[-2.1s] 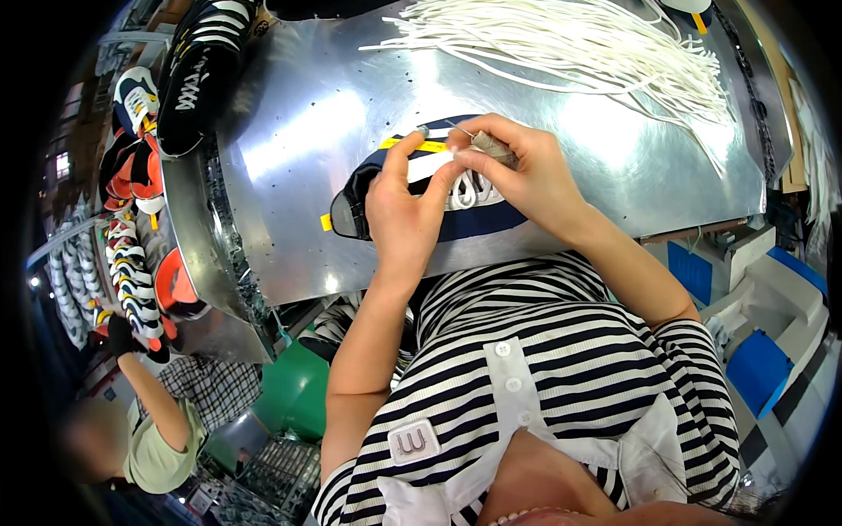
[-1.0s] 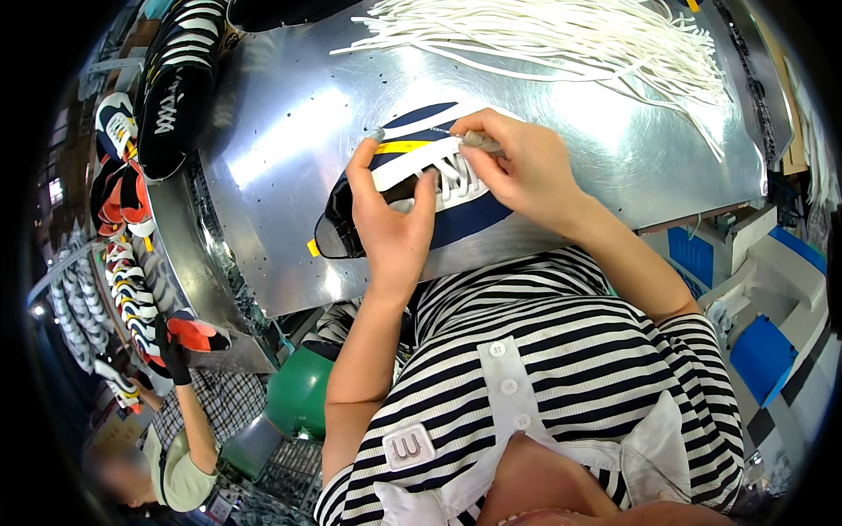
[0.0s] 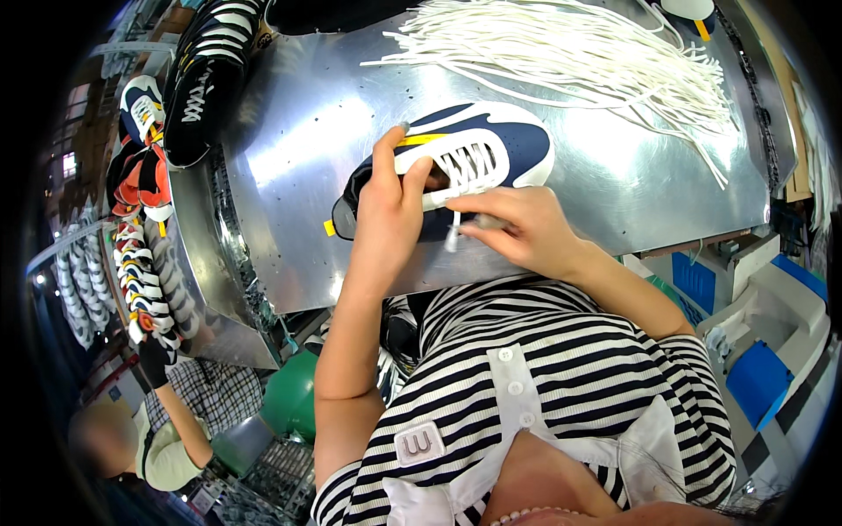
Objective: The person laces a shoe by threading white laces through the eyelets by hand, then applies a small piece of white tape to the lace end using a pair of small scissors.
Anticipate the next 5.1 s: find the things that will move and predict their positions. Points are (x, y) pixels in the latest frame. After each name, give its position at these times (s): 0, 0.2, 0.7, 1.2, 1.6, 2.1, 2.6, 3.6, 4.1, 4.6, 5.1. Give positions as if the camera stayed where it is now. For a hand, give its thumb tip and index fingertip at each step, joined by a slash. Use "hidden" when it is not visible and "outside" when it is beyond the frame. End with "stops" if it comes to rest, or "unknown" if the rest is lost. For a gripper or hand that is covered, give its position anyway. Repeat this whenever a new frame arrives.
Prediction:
navy and white shoe upper: (450, 167) (447, 173) (442, 178) (446, 174) (453, 186) (455, 201) (385, 210) (207, 116) stops
small lacing hook tool: (487, 220) (535, 212) (487, 176) (502, 210) (504, 170) (505, 122) (448, 120) hidden hidden outside (496, 77)
navy and white shoe upper: hidden hidden hidden hidden hidden hidden hidden hidden (320, 67) (306, 93) (453, 261)
white shoelace: (463, 174) (465, 173) (457, 166) (464, 167) (479, 185) (487, 196) (425, 188) hidden hidden hidden hidden
nested stack of black-lined shoe uppers: (331, 12) (331, 12) (331, 12) (331, 12) (331, 12) (331, 12) (331, 12) outside (306, 87) (292, 112) (328, 102)
left hand: (425, 161)/(402, 138) (429, 230)/(407, 192) (458, 214)/(437, 200) (461, 208)/(443, 190) (458, 224)/(453, 201) (453, 251)/(442, 224) (331, 255)/(343, 212) outside outside/(325, 13) (339, 39)/(315, 40) (370, 287)/(408, 212)
right hand: (468, 228)/(459, 215) (504, 216)/(503, 205) (453, 183)/(458, 176) (490, 211)/(499, 209) (509, 199)/(511, 198) (499, 134)/(498, 121) (435, 131)/(427, 124) outside (452, 49)/(455, 35) (462, 8)/(470, 10) unknown

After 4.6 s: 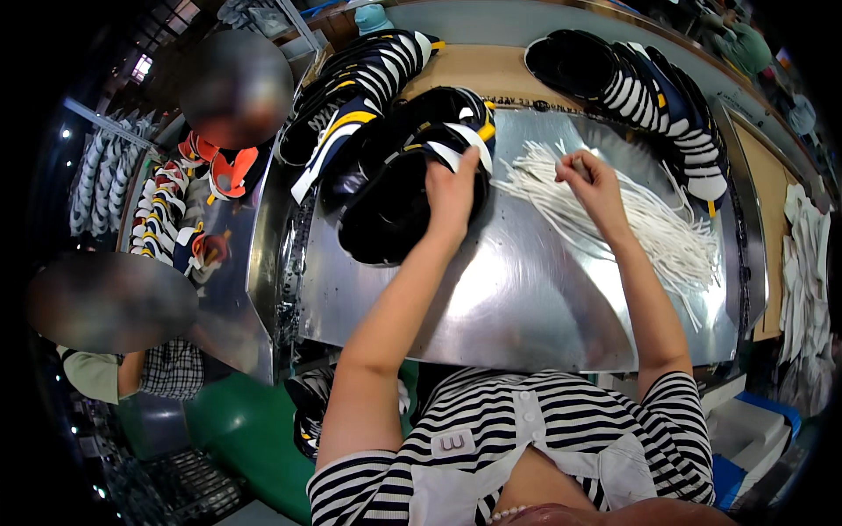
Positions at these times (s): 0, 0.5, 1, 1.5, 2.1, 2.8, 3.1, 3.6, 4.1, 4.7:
small lacing hook tool: (579, 166) (563, 226) (544, 286) (532, 278) (554, 304) (548, 321) (548, 319) (563, 301) (576, 283) (571, 297)
navy and white shoe upper: (428, 178) (523, 334) (471, 317) (464, 312) (496, 287) (481, 298) (476, 297) (472, 302) (488, 285) (502, 268)
white shoelace: hidden (673, 403) (547, 346) (520, 351) (529, 352) (532, 349) (519, 356) (520, 359) (515, 356) (538, 344)
nested stack of black-lined shoe uppers: (405, 184) (441, 193) stops
left hand: (473, 152)/(449, 139) (469, 334)/(499, 297) (477, 333)/(456, 323) (471, 292)/(463, 303) (502, 285)/(522, 288) (509, 305)/(512, 297) (507, 311)/(509, 304) (503, 322)/(506, 314) (501, 302)/(501, 293) (503, 312)/(502, 299)
right hand: (559, 169)/(562, 171) (794, 371)/(793, 349) (528, 285)/(527, 289) (517, 278)/(514, 281) (533, 302)/(528, 307) (536, 317)/(536, 311) (538, 319)/(536, 314) (543, 322)/(546, 311) (541, 294)/(551, 276) (548, 293)/(547, 290)

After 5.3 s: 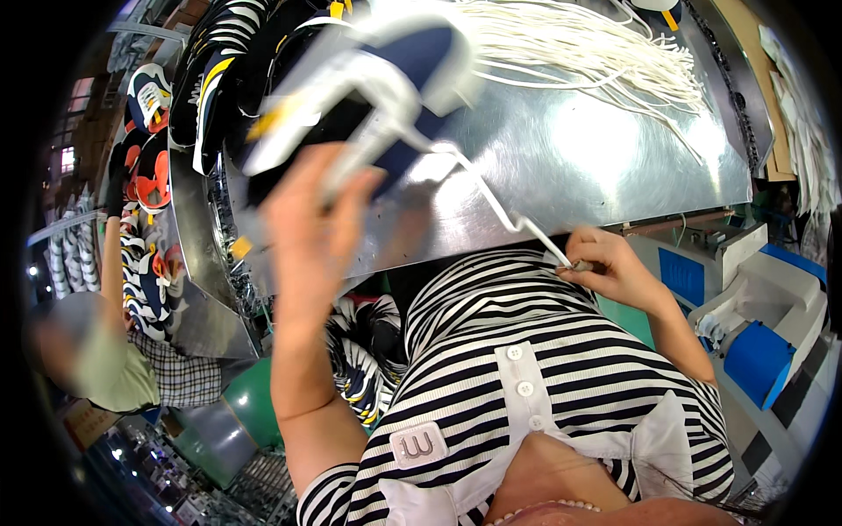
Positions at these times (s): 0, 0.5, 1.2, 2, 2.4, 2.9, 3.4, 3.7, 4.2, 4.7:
small lacing hook tool: (581, 266) (456, 123) (485, 176) (507, 106) (480, 132) (486, 127) (512, 115) (493, 113) (590, 82) (470, 118)
navy and white shoe upper: (362, 105) (405, 164) (413, 169) (400, 161) (384, 177) (387, 167) (412, 154) (425, 147) (425, 147) (409, 153)
white shoelace: (493, 204) (452, 173) (452, 149) (460, 209) (442, 219) (427, 205) (384, 160) (439, 127) (423, 141) (438, 153)
left hand: (372, 173)/(355, 152) (438, 173)/(423, 166) (441, 160)/(425, 171) (426, 203)/(428, 180) (413, 192)/(417, 188) (347, 183)/(350, 178) (331, 231)/(331, 214) (416, 153)/(410, 145) (392, 142)/(388, 136) (402, 173)/(396, 161)
right hand: (564, 275)/(566, 268) (426, 136)/(427, 126) (476, 176)/(483, 170) (471, 136)/(490, 109) (444, 159)/(461, 124) (448, 141)/(465, 121) (489, 119)/(501, 116) (468, 123)/(457, 105) (555, 88)/(538, 78) (448, 121)/(451, 119)

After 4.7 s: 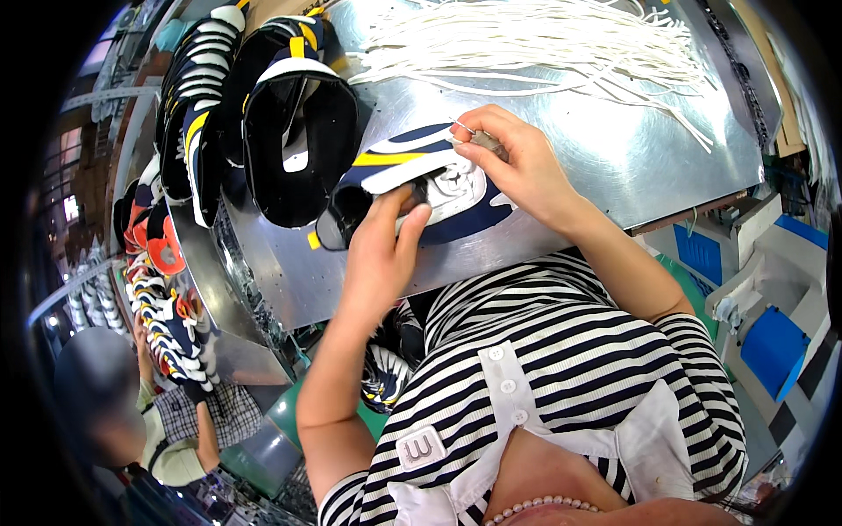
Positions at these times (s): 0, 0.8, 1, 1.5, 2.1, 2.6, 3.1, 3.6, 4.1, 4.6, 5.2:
small lacing hook tool: (484, 141) (499, 167) (502, 175) hidden hidden hidden hidden (485, 212) (470, 198) (458, 197) (480, 204)
navy and white shoe upper: (424, 184) (432, 190) (438, 189) (435, 199) (442, 190) (437, 187) (436, 183) (431, 174) (429, 169) (420, 173) (441, 184)
white shoelace: (454, 181) (472, 198) (477, 197) (475, 215) (475, 195) (459, 191) (433, 192) (456, 174) (451, 168) (446, 176) (489, 232)
left hand: (420, 207)/(411, 190) (455, 182)/(442, 167) (457, 184)/(444, 168) (452, 196)/(451, 186) (460, 199)/(449, 171) (450, 180)/(441, 164) (389, 275)/(375, 274) (440, 205)/(417, 189) (439, 203)/(421, 195) (451, 223)/(448, 213) (458, 242)/(461, 235)
right hand: (461, 147)/(463, 143) (487, 186)/(494, 161) (497, 182)/(503, 177) (483, 188)/(485, 177) (474, 141)/(478, 130) (458, 148)/(461, 136) (460, 123)/(466, 114) (491, 217)/(488, 200) (469, 200)/(475, 193) (456, 192)/(466, 182) (482, 211)/(473, 200)

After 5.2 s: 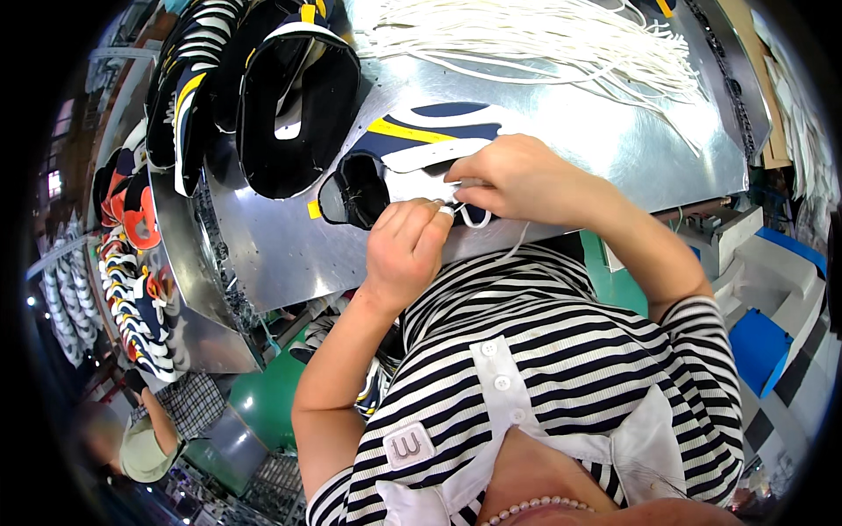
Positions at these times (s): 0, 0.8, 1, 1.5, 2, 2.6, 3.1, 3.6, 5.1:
small lacing hook tool: (466, 183) (467, 171) (488, 185) (460, 178) (515, 151) (476, 156) (468, 166) (518, 145) hidden
navy and white shoe upper: (428, 160) (432, 190) (434, 194) (432, 188) (445, 180) (442, 181) (440, 180) (444, 178) (473, 113)
white shoelace: (474, 213) (455, 201) (460, 199) (461, 206) (471, 186) (469, 187) (464, 191) (474, 181) (492, 163)
left hand: (440, 223)/(444, 214) (435, 182)/(402, 154) (440, 185)/(409, 158) (442, 197)/(417, 164) (424, 179)/(403, 147) (425, 178)/(397, 150) (426, 178)/(403, 152) (436, 179)/(407, 144) (456, 189)/(463, 168)
right hand: (468, 190)/(459, 179) (449, 180)/(438, 163) (467, 203)/(443, 160) (465, 189)/(470, 166) (502, 165)/(509, 143) (476, 160)/(485, 155) (472, 170)/(480, 160) (508, 161)/(512, 147) (515, 208)/(487, 230)

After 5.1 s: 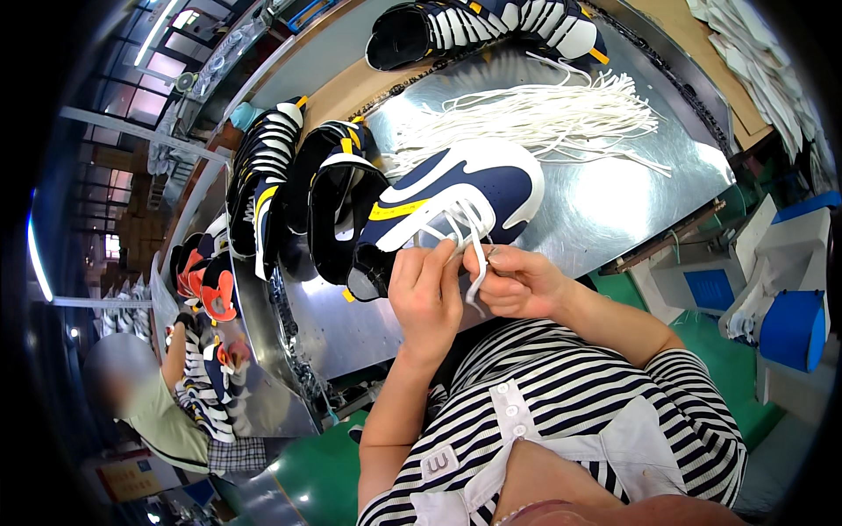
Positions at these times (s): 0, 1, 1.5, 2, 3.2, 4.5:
small lacing hook tool: hidden hidden (534, 310) (506, 227) (510, 267) (487, 230)
navy and white shoe upper: (450, 208) (448, 205) (437, 217) (458, 240) (461, 244) (457, 264)
white shoelace: (467, 237) (478, 249) (479, 244) (483, 235) (483, 253) (478, 261)
left hand: (452, 261)/(449, 244) (460, 259)/(463, 242) (454, 255)/(450, 241) (477, 261)/(472, 246) (477, 276)/(469, 272) (463, 256)/(436, 238)
right hand: (486, 262)/(470, 281) (514, 304)/(486, 310) (512, 321)/(511, 321) (489, 233)/(486, 223) (521, 261)/(523, 250) (466, 242)/(467, 233)

